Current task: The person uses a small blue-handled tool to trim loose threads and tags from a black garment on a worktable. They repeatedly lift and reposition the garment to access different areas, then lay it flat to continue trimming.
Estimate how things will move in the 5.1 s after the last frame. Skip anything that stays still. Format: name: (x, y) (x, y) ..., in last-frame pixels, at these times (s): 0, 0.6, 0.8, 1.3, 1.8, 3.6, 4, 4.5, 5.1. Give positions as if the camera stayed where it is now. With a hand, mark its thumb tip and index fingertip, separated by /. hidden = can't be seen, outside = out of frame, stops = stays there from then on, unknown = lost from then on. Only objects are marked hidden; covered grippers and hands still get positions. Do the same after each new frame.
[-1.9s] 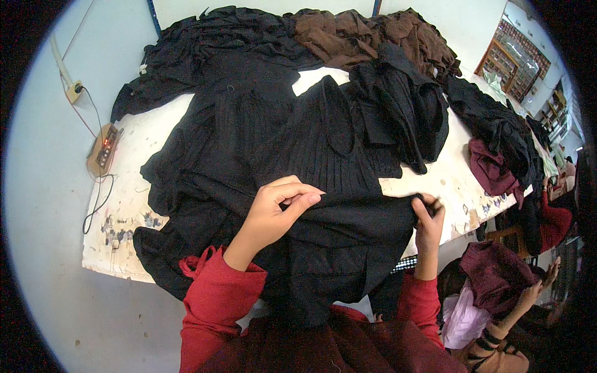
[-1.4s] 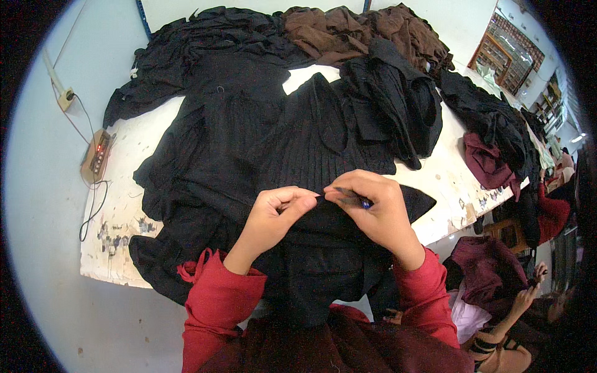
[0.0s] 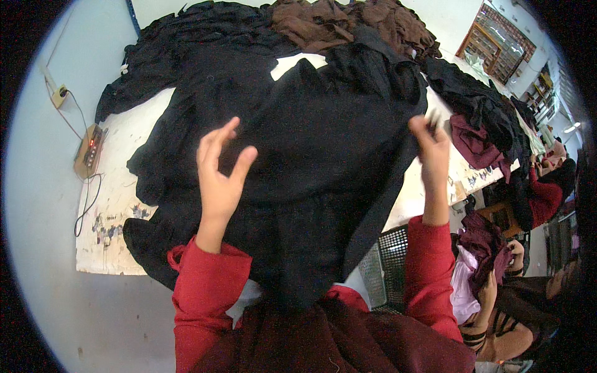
black pleated garment: (298, 173) (278, 183) (277, 178) (279, 176) (288, 180) (285, 185) (276, 177) (273, 178) (271, 177)
blue-handled thread snips: (434, 122) (447, 186) (396, 209) (381, 156) hidden (315, 278) (293, 209) (286, 212) (294, 214)
left hand: (251, 150)/(238, 128) (164, 236)/(147, 221) (166, 232)/(142, 218) (146, 216)/(133, 212) (141, 288)/(138, 277) (270, 241)/(283, 235) (273, 245)/(286, 238) stops
right hand: (412, 124)/(409, 123) (425, 179)/(431, 167) (388, 205)/(397, 189) (365, 160)/(375, 138) (444, 215)/(444, 214) (298, 291)/(285, 270) (288, 216)/(288, 202) (283, 219)/(280, 208) (281, 229)/(277, 198)

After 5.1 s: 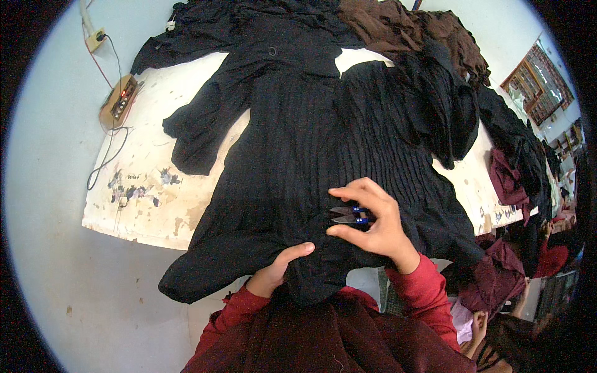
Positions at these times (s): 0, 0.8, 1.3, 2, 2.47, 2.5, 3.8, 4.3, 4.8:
black pleated garment: (322, 168) (324, 169) (320, 170) (323, 171) (323, 177) (324, 176) (320, 175) (317, 176) (314, 176)
blue-handled thread snips: (350, 215) (345, 221) (390, 208) (345, 194) (383, 203) (383, 204) (331, 223) (316, 230) (307, 231)
left hand: (313, 245)/(326, 237) (313, 247)/(316, 233) (299, 254)/(301, 245) (294, 260)/(269, 210) (309, 246)/(308, 227) (311, 243)/(309, 230) (284, 231)/(282, 229) (281, 226)/(281, 227) (280, 222)/(277, 224)
right hand: (332, 228)/(336, 194) (336, 225)/(343, 212) (369, 205)/(378, 190) (330, 193)/(335, 186) (368, 197)/(371, 193) (368, 198)/(371, 194) (319, 233)/(325, 219) (306, 234)/(313, 227) (296, 236)/(305, 226)

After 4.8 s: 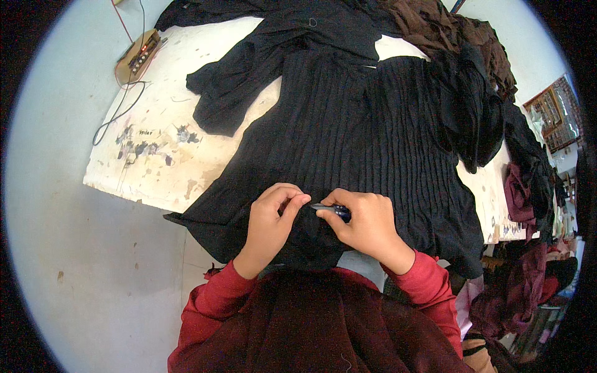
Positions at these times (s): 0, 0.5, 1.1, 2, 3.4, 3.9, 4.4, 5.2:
black pleated garment: (347, 154) (344, 154) (342, 155) (356, 156) (366, 157) (368, 156) stops
blue-handled thread snips: (332, 210) (348, 197) (326, 205) (386, 198) (359, 207) (356, 203) (354, 203) (343, 211)
left hand: (305, 197)/(301, 198) (289, 206)/(285, 204) (282, 195)/(280, 197) (292, 233)/(284, 197) (298, 183)/(297, 176) (313, 203)/(310, 200) (318, 205)/(314, 203) (317, 198)/(315, 196)
right hand: (321, 214)/(330, 205) (334, 203)/(342, 190) (312, 208)/(321, 198) (368, 217)/(378, 180) (344, 210)/(349, 200) (342, 212)/(347, 198) (341, 214)/(347, 199) (329, 216)/(337, 206)

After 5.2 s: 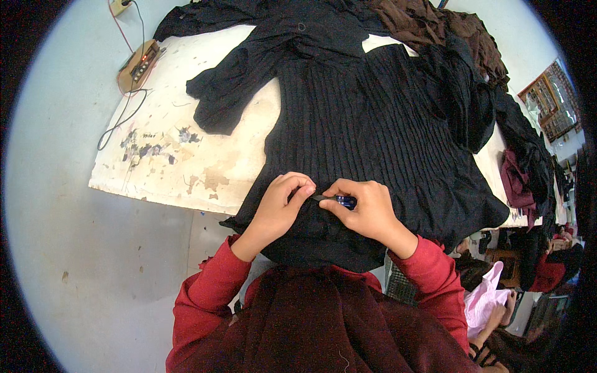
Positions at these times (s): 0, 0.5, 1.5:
blue-handled thread snips: (336, 200) (340, 192) (349, 147)
left hand: (310, 188)/(309, 187) (292, 196)/(287, 194) (300, 172)/(302, 156)
right hand: (323, 205)/(330, 195) (327, 200)/(334, 188) (335, 158)/(347, 139)

